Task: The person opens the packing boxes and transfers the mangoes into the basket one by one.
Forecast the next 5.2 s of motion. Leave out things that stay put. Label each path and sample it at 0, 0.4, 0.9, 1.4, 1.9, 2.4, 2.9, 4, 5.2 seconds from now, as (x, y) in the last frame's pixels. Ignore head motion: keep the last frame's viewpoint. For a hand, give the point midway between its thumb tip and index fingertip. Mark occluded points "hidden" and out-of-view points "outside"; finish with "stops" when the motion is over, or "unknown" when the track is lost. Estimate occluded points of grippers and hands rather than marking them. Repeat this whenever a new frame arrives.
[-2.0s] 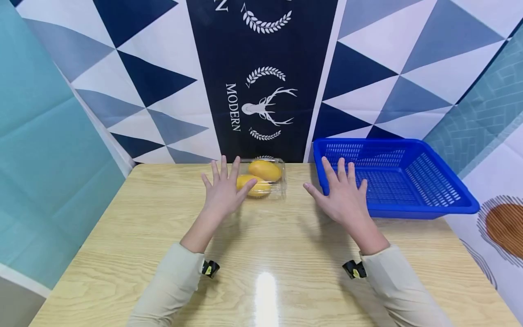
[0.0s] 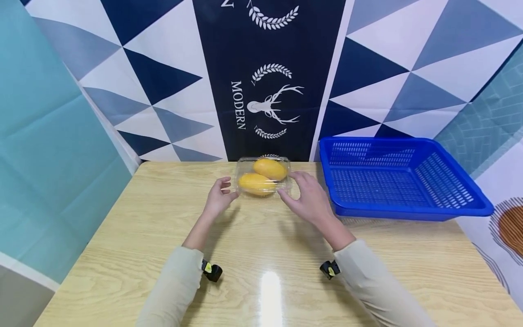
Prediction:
right hand: (293, 183) (284, 186) (274, 186) (269, 185) (267, 185) (261, 183) (257, 183) (255, 184) (253, 181)

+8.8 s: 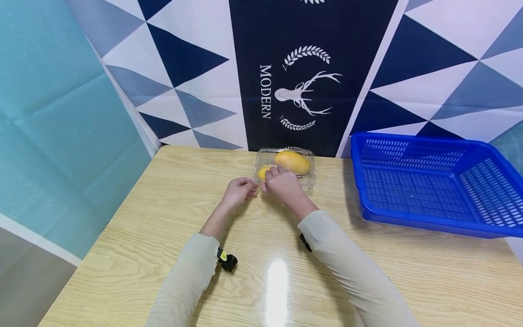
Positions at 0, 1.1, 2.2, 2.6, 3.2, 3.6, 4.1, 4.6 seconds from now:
right hand: (276, 178) (274, 176) (274, 176) (276, 176) (308, 178) (315, 182) stops

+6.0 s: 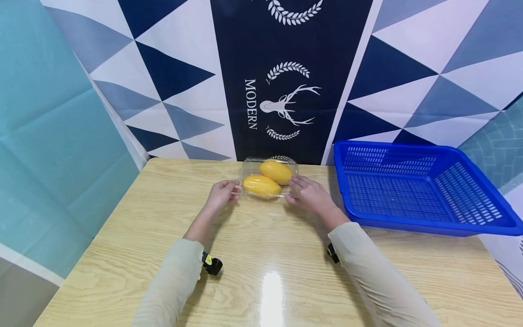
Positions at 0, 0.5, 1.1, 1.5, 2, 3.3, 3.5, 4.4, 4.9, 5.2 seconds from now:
left hand: (246, 182) (246, 182) (247, 181) (246, 181) (245, 179) (248, 165) (247, 164) (247, 155) stops
right hand: (297, 187) (298, 185) (299, 185) (298, 186) (300, 177) (303, 167) (302, 167) (306, 160) stops

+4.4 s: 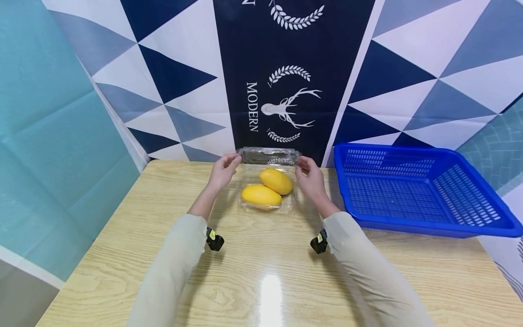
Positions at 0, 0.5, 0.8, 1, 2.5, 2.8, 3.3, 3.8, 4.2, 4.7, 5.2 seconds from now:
left hand: (249, 157) (250, 158) (250, 160) (251, 160) (250, 167) (249, 169) (247, 172) (248, 176) stops
right hand: (306, 162) (306, 161) (306, 161) (306, 162) (306, 165) (305, 166) (305, 169) (303, 171) (300, 171) (295, 173) (290, 175)

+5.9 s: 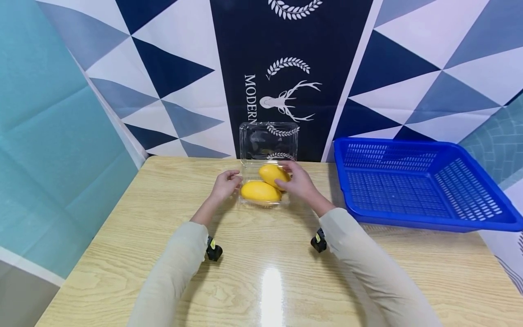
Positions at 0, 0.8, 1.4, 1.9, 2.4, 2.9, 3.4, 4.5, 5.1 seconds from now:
yellow mango: (275, 176) (275, 175) (274, 175) (274, 175) (273, 174) (274, 173) (274, 172) (274, 165) (276, 166)

